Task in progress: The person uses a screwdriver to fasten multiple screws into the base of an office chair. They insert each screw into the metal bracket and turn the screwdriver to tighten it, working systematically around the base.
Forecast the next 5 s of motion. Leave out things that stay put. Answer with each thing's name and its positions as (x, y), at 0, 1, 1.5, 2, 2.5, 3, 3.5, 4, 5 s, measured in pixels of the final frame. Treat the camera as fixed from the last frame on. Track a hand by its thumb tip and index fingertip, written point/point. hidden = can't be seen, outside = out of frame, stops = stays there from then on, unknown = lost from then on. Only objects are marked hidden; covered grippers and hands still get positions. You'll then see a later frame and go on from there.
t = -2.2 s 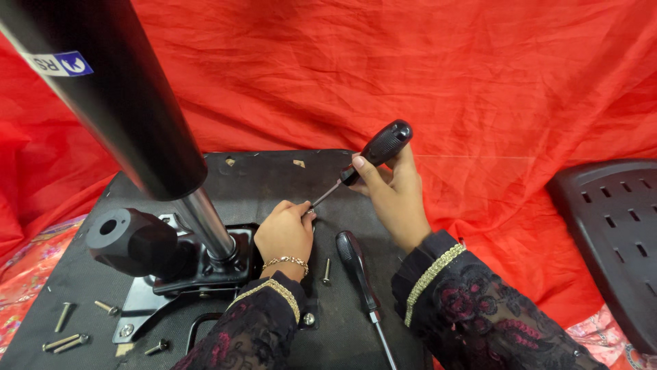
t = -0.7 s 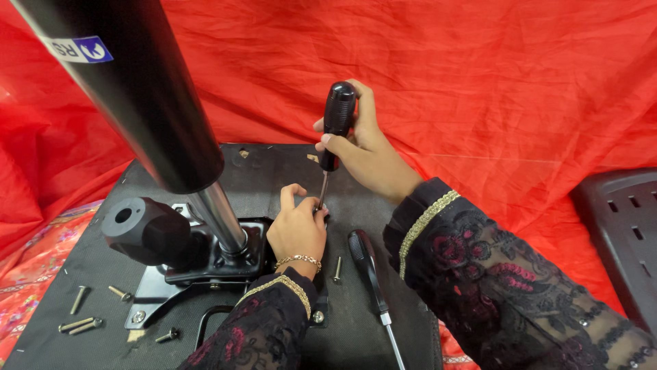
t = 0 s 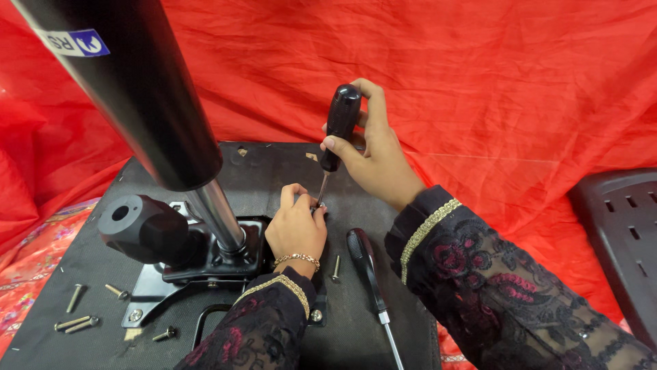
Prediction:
black ribbed-handle screwdriver: (337, 139) (331, 138) (323, 136) (329, 134) (321, 136) (326, 133) (320, 134) (321, 132) (329, 135)
left hand: (324, 208)/(314, 210) (321, 210)/(316, 208) (322, 209)/(317, 210) (326, 209)/(315, 212) (321, 210)/(319, 205) (326, 152)/(311, 127) (333, 133)/(310, 114) (337, 134)/(315, 117) (346, 142)/(323, 131)
right hand: (328, 140)/(350, 86) (313, 135)/(330, 105) (309, 140)/(323, 109) (321, 141)/(331, 97) (301, 157)/(320, 141) (302, 154)/(321, 139) (318, 153)/(311, 141) (316, 162)/(301, 151) (322, 161)/(319, 143)

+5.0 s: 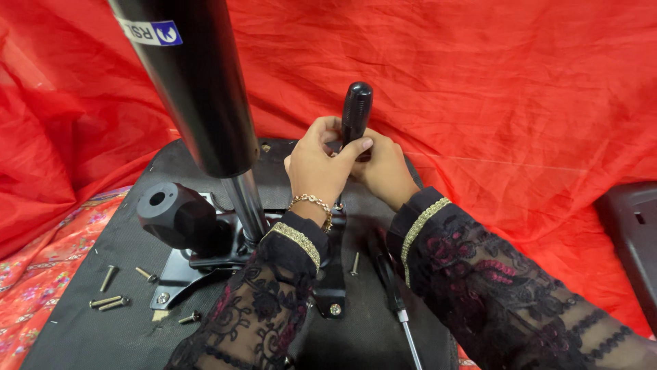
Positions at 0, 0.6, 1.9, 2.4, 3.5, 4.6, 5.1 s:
left hand: (370, 140)/(347, 130) (358, 149)/(347, 135) (343, 207)/(338, 203) stops
right hand: (345, 159)/(342, 142) (341, 160)/(339, 140) (349, 147)/(341, 142) (337, 159)/(348, 126) (323, 153)/(339, 130) (343, 142)/(349, 116) (344, 146)/(349, 130)

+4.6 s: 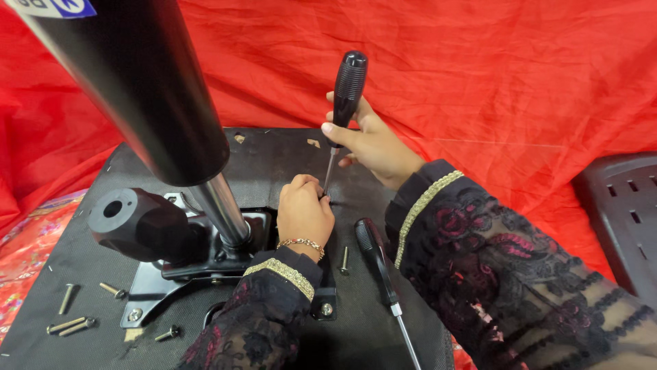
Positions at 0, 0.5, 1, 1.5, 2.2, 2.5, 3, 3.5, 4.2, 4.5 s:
black ribbed-handle screwdriver: (343, 111) (342, 115) (346, 114) (354, 114) (347, 113) (345, 113) (350, 115) (356, 116) (356, 117) (365, 120)
right hand: (327, 130)/(332, 100) (329, 135)/(334, 116) (323, 129)/(335, 103) (348, 125)/(347, 99) (324, 130)/(343, 89) (344, 124)/(346, 89) (336, 130)/(347, 105) (344, 132)/(354, 93) (343, 131)/(354, 104) (344, 137)/(368, 114)

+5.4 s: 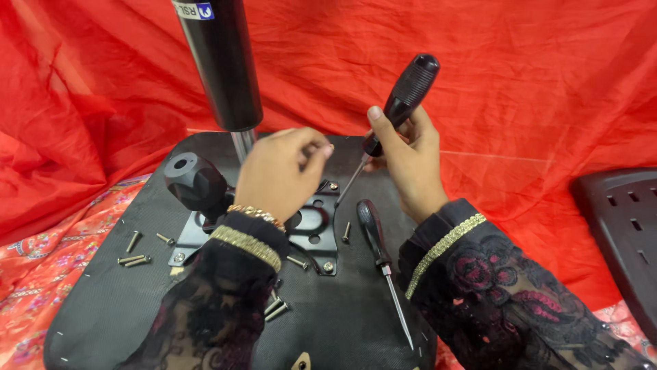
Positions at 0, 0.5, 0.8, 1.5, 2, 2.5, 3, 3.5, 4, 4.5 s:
black ribbed-handle screwdriver: (392, 118) (309, 136) (262, 151) (186, 187) (192, 173) (174, 133) (182, 133) (186, 140) (191, 142) (192, 140)
short metal screw: (217, 273) (217, 273) (217, 273) (145, 210) (193, 207) (207, 203) (206, 200) (210, 199) stops
left hand: (325, 153)/(319, 148) (152, 240)/(162, 225) (179, 265)/(179, 249) (133, 217)/(134, 201) (188, 210)/(190, 197) (197, 203)/(199, 196) (195, 200)/(198, 191) (205, 200)/(206, 192) (203, 202)/(204, 193) (209, 205)/(204, 199)
right hand: (374, 111)/(382, 120) (294, 121)/(300, 131) (243, 133)/(255, 141) (162, 173)/(180, 174) (178, 157)/(192, 165) (160, 128)/(177, 129) (165, 136)/(187, 127) (171, 147)/(190, 141) (179, 146)/(195, 139) (179, 145)/(195, 143)

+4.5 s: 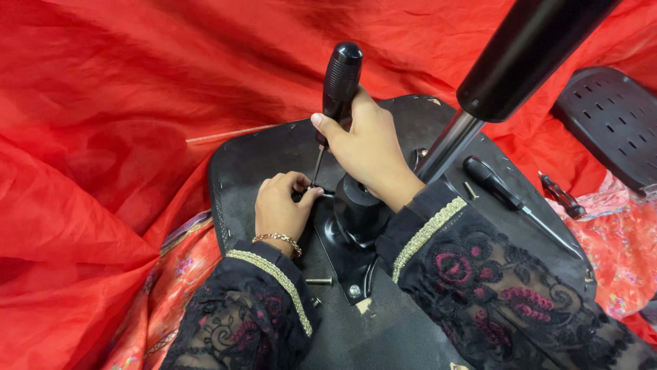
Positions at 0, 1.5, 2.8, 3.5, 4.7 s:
black ribbed-handle screwdriver: (334, 106) (333, 108) (324, 113) (327, 125) (314, 119)
short metal screw: (311, 187) (310, 189) (310, 192) (306, 201) (306, 201)
left hand: (320, 192)/(306, 188) (312, 192)/(311, 182) (312, 193)/(313, 179) (340, 125)/(326, 101) (342, 117)/(318, 90)
right hand: (317, 118)/(330, 110) (316, 119)/(328, 108) (306, 135)/(313, 125) (310, 139)/(323, 122) (324, 138)/(307, 109)

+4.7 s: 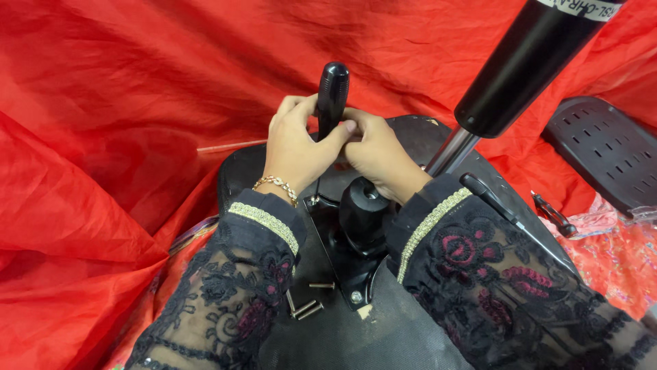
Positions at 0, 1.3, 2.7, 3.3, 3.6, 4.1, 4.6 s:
black ribbed-handle screwdriver: (327, 123) (329, 120) (347, 122) (340, 117) (346, 120) (347, 117) (352, 116)
left hand: (353, 122)/(333, 98) (350, 124)/(324, 112) (322, 203)/(317, 190) (321, 197)/(323, 191) (329, 200)/(317, 188) (321, 199)/(320, 189) (328, 197)/(319, 193)
right hand: (335, 142)/(320, 115) (331, 144)/(324, 132) (319, 139)/(341, 134) (326, 128)/(333, 118) (322, 136)/(341, 125) (332, 126)/(346, 112) (334, 123)/(345, 119)

